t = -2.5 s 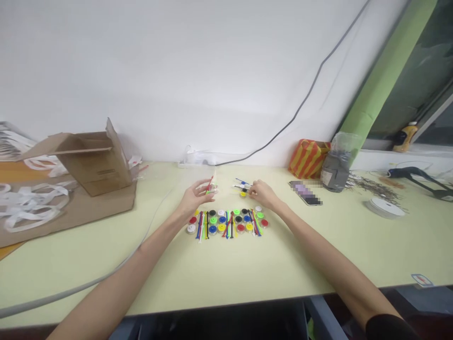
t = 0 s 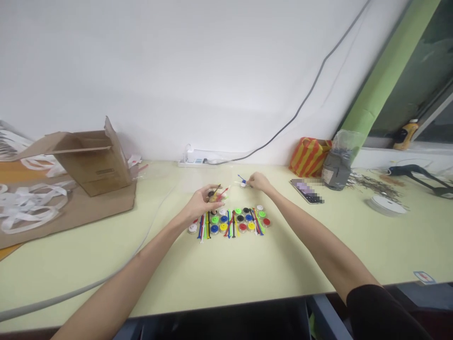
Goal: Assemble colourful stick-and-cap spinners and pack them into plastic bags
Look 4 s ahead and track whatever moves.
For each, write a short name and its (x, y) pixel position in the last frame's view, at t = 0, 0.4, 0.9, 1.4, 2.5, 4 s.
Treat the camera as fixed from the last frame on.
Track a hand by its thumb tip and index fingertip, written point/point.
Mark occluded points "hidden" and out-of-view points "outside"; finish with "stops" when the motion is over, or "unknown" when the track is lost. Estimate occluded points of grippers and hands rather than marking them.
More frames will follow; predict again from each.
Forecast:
clear plastic bag: (214, 189) (214, 188) (213, 187) (213, 187) (203, 182) (212, 186)
blue spinner: (243, 180) (243, 181) (239, 148) (213, 189) (203, 184) (212, 189)
white spinner: (243, 185) (243, 185) (243, 185) (243, 185) (221, 199) (211, 170)
left hand: (226, 204)/(222, 188) (226, 204)/(221, 189) (225, 204)/(220, 186) (226, 201)/(220, 184) (216, 191)/(208, 180) (224, 198)/(218, 183)
right hand: (248, 183)/(249, 184) (245, 183)/(247, 184) (246, 151)/(243, 153) (230, 154)/(226, 154) (227, 198)/(231, 197) (215, 168)/(217, 171)

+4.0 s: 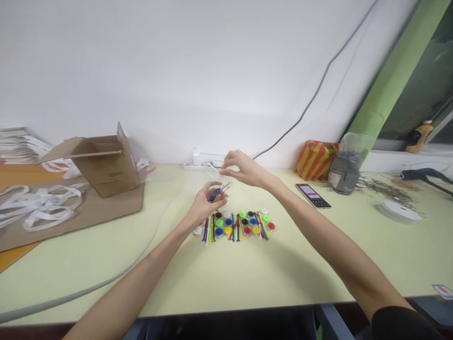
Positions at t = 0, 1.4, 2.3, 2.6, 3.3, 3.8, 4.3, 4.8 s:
clear plastic bag: (217, 188) (234, 203) (244, 204) (255, 182) (264, 184) stops
yellow spinner: hidden (228, 221) (240, 219) hidden hidden hidden hidden hidden
blue spinner: (217, 192) (231, 204) (241, 209) (252, 187) hidden hidden hidden hidden
white spinner cap: (265, 212) (265, 212) (265, 212) (265, 212) (265, 212) (267, 207) (248, 206) (246, 209)
left hand: (228, 200)/(223, 185) (223, 187)/(230, 190) (222, 188)/(226, 195) (210, 182)/(215, 189) (224, 199)/(225, 206) (232, 204)/(231, 212) (245, 210)/(245, 205) (244, 214)/(247, 210)
right hand: (220, 171)/(222, 173) (240, 180)/(242, 189) (246, 183)/(250, 183) (256, 170)/(261, 163) (263, 206)/(265, 207) (265, 206)/(266, 208) (251, 211)/(250, 211) (261, 223)/(261, 224)

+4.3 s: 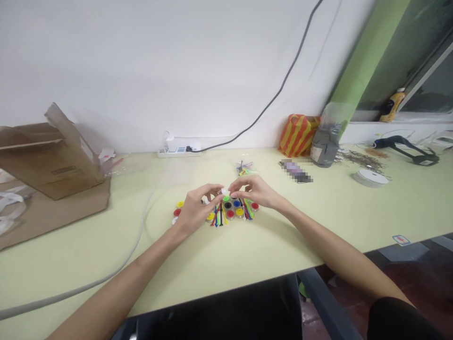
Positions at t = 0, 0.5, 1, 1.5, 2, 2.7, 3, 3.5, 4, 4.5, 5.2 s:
white spinner cap: (226, 192) (224, 195) (222, 194) (222, 192) (222, 192) (222, 191) (229, 193) (231, 199) (228, 181) (221, 177) (222, 176)
white spinner stick: hidden hidden (244, 210) (245, 205) (245, 205) (240, 190) (232, 195) (233, 200) (228, 182) (219, 178) (221, 175)
left hand: (224, 197)/(225, 191) (223, 201)/(226, 196) (222, 199)/(224, 194) (222, 196)/(222, 190) (223, 197)/(222, 191) (225, 196)/(223, 189) (230, 200)/(231, 192) (231, 204)/(232, 197) (218, 188)/(216, 173) (197, 180)/(194, 169) (208, 188)/(209, 178)
right hand: (230, 197)/(231, 197) (244, 206)/(244, 208) (244, 200)/(243, 204) (242, 190)/(244, 194) (241, 208)/(245, 205) (238, 190)/(241, 191) (234, 194)/(235, 194) (232, 200)/(235, 197) (232, 177)/(233, 181) (223, 175)/(224, 177) (256, 197)/(253, 198)

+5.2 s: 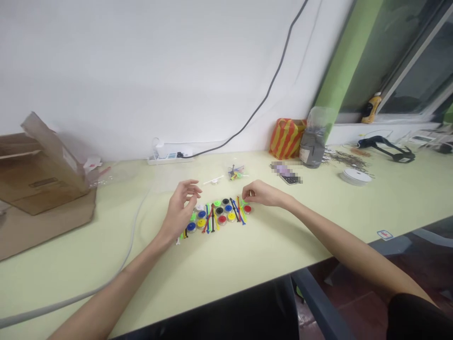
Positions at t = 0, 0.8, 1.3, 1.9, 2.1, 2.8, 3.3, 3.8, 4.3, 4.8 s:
green spinner cap: (245, 200) (207, 195) (207, 195) (206, 196) (206, 195) (208, 197) (211, 199) (212, 202) (214, 176) (217, 187)
green spinner stick: hidden (241, 215) (241, 215) (241, 215) (241, 213) (238, 182) (208, 197) (212, 202) (214, 176) (215, 187)
left hand: (199, 195)/(200, 184) (210, 198)/(208, 194) (208, 196)/(209, 194) (209, 198)/(209, 194) (209, 198)/(208, 194) (212, 200)/(210, 197) (215, 202)/(213, 195) (216, 206)/(216, 201) (195, 189)/(192, 179) (192, 198)/(191, 183)
right hand: (248, 201)/(245, 203) (234, 198)/(234, 199) (240, 208)/(240, 210) (239, 209)/(241, 210) (240, 209)/(241, 210) (240, 177)/(243, 179) (213, 193)/(216, 196) (213, 198)/(221, 201) (217, 178)/(218, 180) (219, 184)/(220, 186)

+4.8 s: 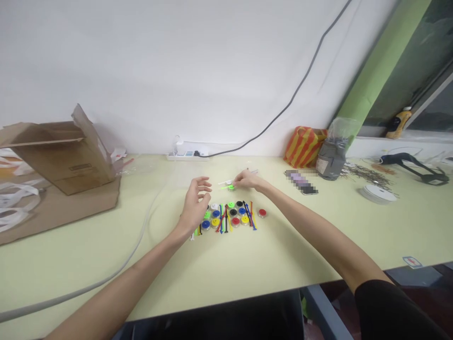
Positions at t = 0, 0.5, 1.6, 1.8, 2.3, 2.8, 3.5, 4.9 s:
red spinner cap: (263, 212) (263, 212) (262, 211) (262, 207) (236, 199) (227, 197) stops
red spinner stick: (251, 211) (251, 211) (251, 211) (251, 211) (251, 211) (251, 211) (251, 212) (226, 196)
left hand: (210, 195)/(210, 180) (210, 198)/(213, 183) (214, 199)/(221, 187) (220, 199)/(226, 192) (236, 204)/(236, 199) (229, 194)/(229, 196) (227, 191)/(228, 195) (231, 202)/(229, 194)
right hand: (233, 185)/(234, 186) (250, 194)/(248, 195) (261, 213)/(259, 210) (261, 213)/(261, 211) (239, 206)/(240, 197) (249, 210)/(248, 214) (252, 209)/(252, 214) (229, 195)/(232, 195)

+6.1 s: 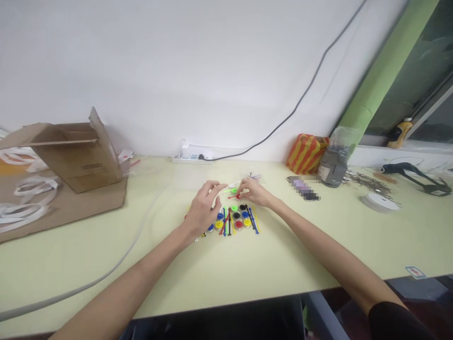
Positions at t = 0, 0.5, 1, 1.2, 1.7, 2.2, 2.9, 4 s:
black spinner cap: (243, 207) (243, 207) (243, 207) (243, 207) (240, 198) (233, 201) (231, 197) (240, 204)
black spinner stick: (251, 217) (251, 217) (251, 217) (251, 217) (251, 217) (250, 215) (250, 203) (236, 208)
left hand: (218, 198)/(229, 187) (224, 205)/(235, 204) (224, 209)/(232, 213) (225, 209)/(233, 213) (231, 205)/(236, 192) (231, 206)/(234, 201) (233, 201)/(232, 197) (241, 212)/(242, 200)
right hand: (239, 196)/(238, 196) (245, 205)/(244, 205) (251, 200)/(247, 203) (247, 204)/(246, 206) (240, 199)/(239, 200) (250, 211)/(250, 211) (251, 202)/(250, 206) (244, 203)/(243, 204)

